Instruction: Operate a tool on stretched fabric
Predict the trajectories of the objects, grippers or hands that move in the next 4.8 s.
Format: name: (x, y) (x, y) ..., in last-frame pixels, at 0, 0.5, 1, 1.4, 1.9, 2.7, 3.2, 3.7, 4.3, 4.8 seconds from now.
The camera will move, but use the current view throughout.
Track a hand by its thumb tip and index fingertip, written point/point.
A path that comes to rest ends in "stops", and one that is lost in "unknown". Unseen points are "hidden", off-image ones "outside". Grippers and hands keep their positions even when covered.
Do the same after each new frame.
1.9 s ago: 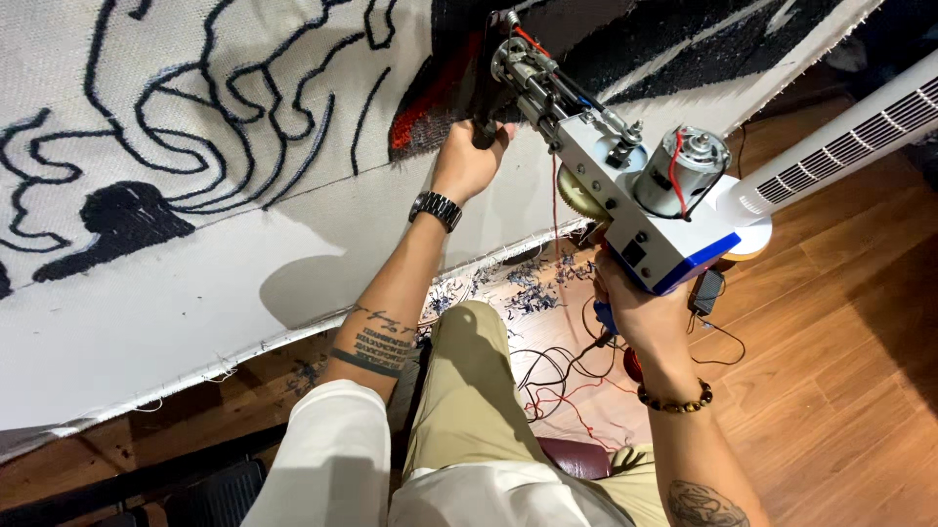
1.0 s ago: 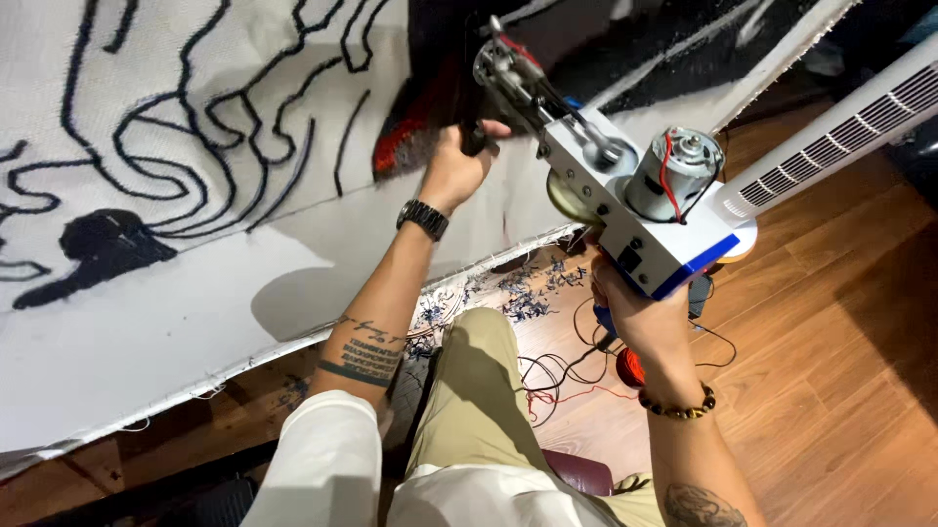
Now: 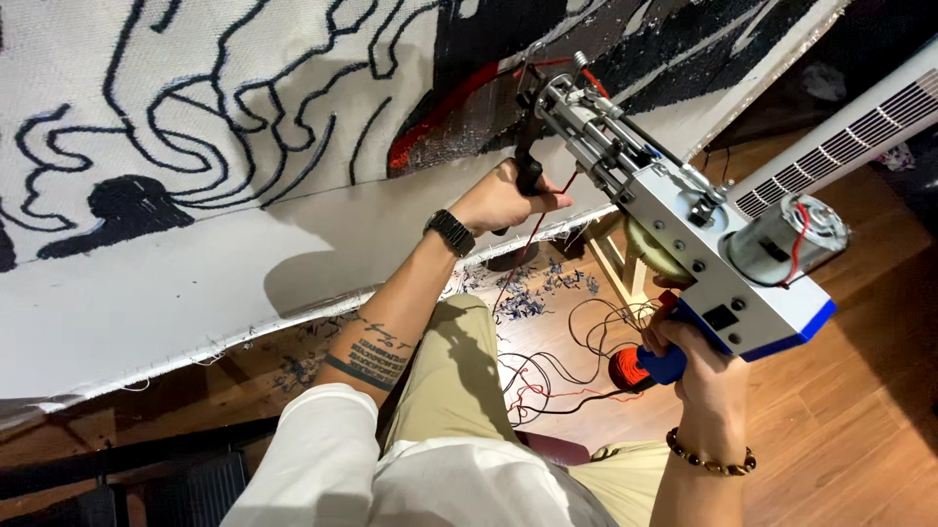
silver and blue tufting gun: (674, 217) (673, 222) (644, 209) (638, 201) (607, 163) (601, 142) (624, 162) (663, 196) (678, 214) (661, 208)
left hand: (563, 200)/(564, 199) (557, 214)/(561, 208) (556, 216)/(552, 197) (556, 207)/(551, 190) (549, 162)/(543, 151) (540, 143)/(534, 129) (531, 166)/(549, 147) (566, 198)/(566, 190) (568, 216)/(569, 214) (573, 218)/(569, 204)
right hand: (660, 322)/(656, 326) (661, 329)/(656, 307) (636, 311)/(638, 307) (632, 298)/(635, 290) (597, 254)/(592, 236) (591, 233)/(586, 225) (620, 262)/(621, 247) (659, 304)/(666, 297) (674, 327)/(675, 324) (658, 314)/(664, 302)

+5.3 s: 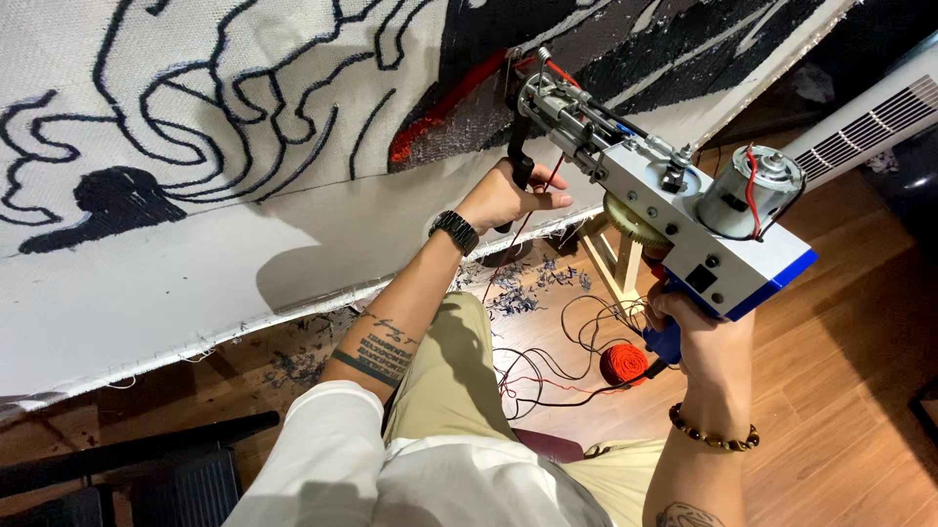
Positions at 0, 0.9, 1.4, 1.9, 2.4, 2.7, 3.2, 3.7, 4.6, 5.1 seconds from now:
silver and blue tufting gun: (654, 192) (613, 146) (594, 151) (603, 146) (609, 143) (620, 145) (659, 189) (707, 227) (683, 221) (669, 204)
left hand: (566, 198)/(564, 184) (545, 142)/(542, 140) (529, 137)/(523, 131) (538, 137)/(535, 133) (544, 123)/(538, 121) (555, 131)/(549, 122) (558, 164)/(546, 181) (583, 181)/(587, 196) (562, 206)/(560, 178) (568, 200)/(560, 195)
right hand: (652, 297)/(655, 282) (598, 239)/(600, 233) (584, 248)/(582, 261) (591, 243)/(585, 220) (601, 241)/(604, 226) (609, 246)/(612, 239) (649, 295)/(655, 283) (694, 333)/(695, 284) (674, 331)/(684, 287) (664, 313)/(669, 272)

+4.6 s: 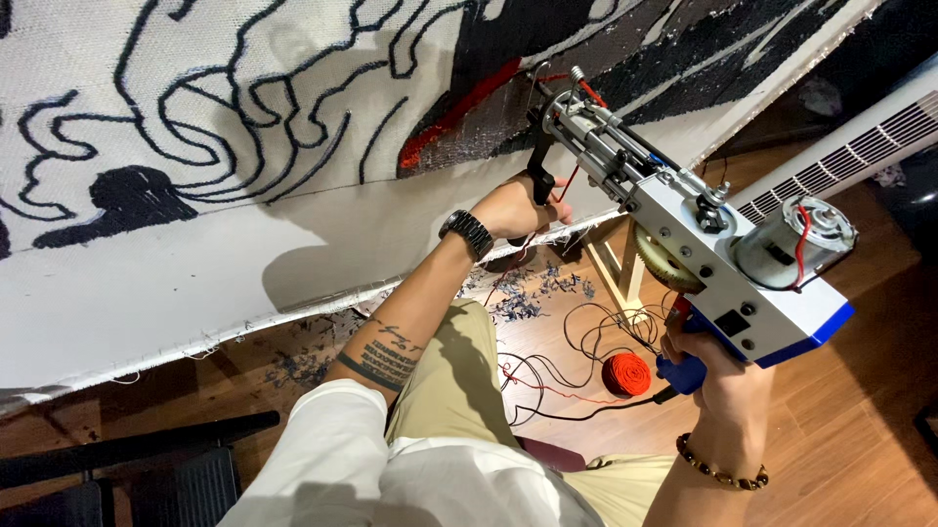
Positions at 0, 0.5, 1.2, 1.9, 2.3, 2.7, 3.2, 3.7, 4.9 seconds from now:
silver and blue tufting gun: (689, 227) (675, 210) (656, 183) (608, 161) (613, 151) (635, 174) (691, 225) (701, 237) (691, 226)
left hand: (569, 210)/(568, 182) (575, 204)/(567, 199) (575, 181)/(562, 190) (539, 136)/(535, 139) (538, 120)/(538, 130) (554, 138)/(550, 144) (573, 183)/(574, 189) (581, 195)/(580, 182) (567, 196)/(577, 200)
right hand: (679, 335)/(688, 291) (669, 316)/(674, 276) (654, 287)/(656, 250) (595, 244)/(594, 243) (600, 240)/(598, 232) (620, 276)/(621, 266) (672, 332)/(677, 315) (687, 342)/(700, 292) (679, 330)/(696, 295)

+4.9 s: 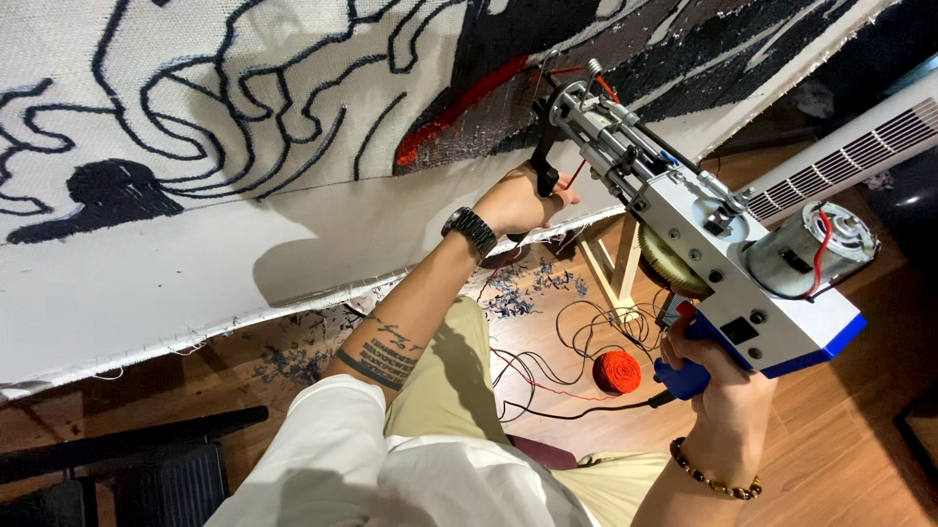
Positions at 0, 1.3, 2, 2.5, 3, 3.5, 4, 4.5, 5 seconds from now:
silver and blue tufting gun: (695, 230) (700, 230) (679, 216) (658, 199) (626, 177) (617, 163) (621, 150) (645, 171) (678, 201)
left hand: (569, 196)/(578, 200) (578, 195)/(582, 203) (583, 195)/(565, 183) (575, 180)/(556, 170) (557, 148)/(541, 141) (549, 137)/(540, 129) (554, 132)/(550, 125) (553, 148)/(561, 132) (583, 184)/(583, 173)
right hand: (681, 337)/(700, 301) (688, 342)/(710, 292) (660, 324)/(661, 299) (644, 304)/(644, 272) (617, 278)/(611, 279) (595, 257)/(596, 243) (603, 249)/(600, 213) (628, 273)/(630, 245) (664, 317)/(663, 277)

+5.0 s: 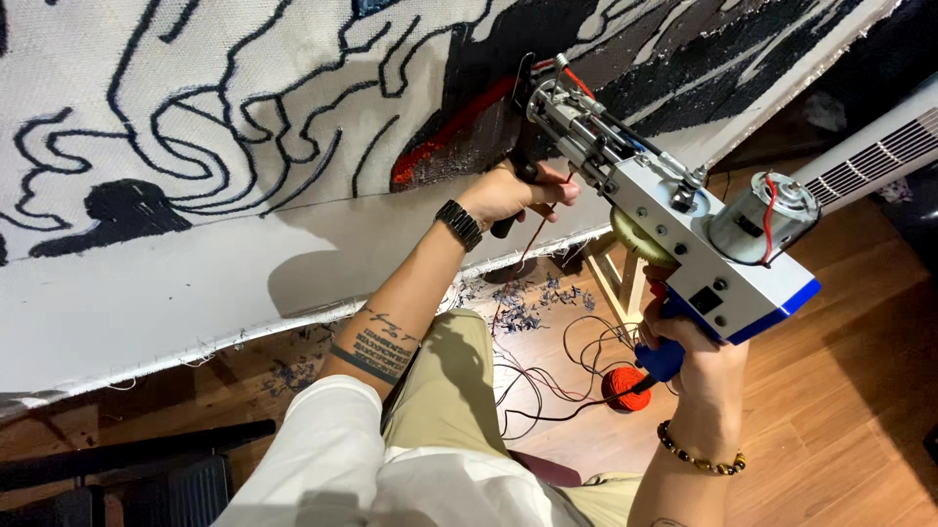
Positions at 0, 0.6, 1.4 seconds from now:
silver and blue tufting gun: (664, 209) (710, 244) (670, 223)
left hand: (574, 195)/(575, 185) (594, 217)/(589, 219) (579, 220)/(577, 203)
right hand: (650, 324)/(648, 284) (692, 357)/(685, 312) (659, 331)/(669, 288)

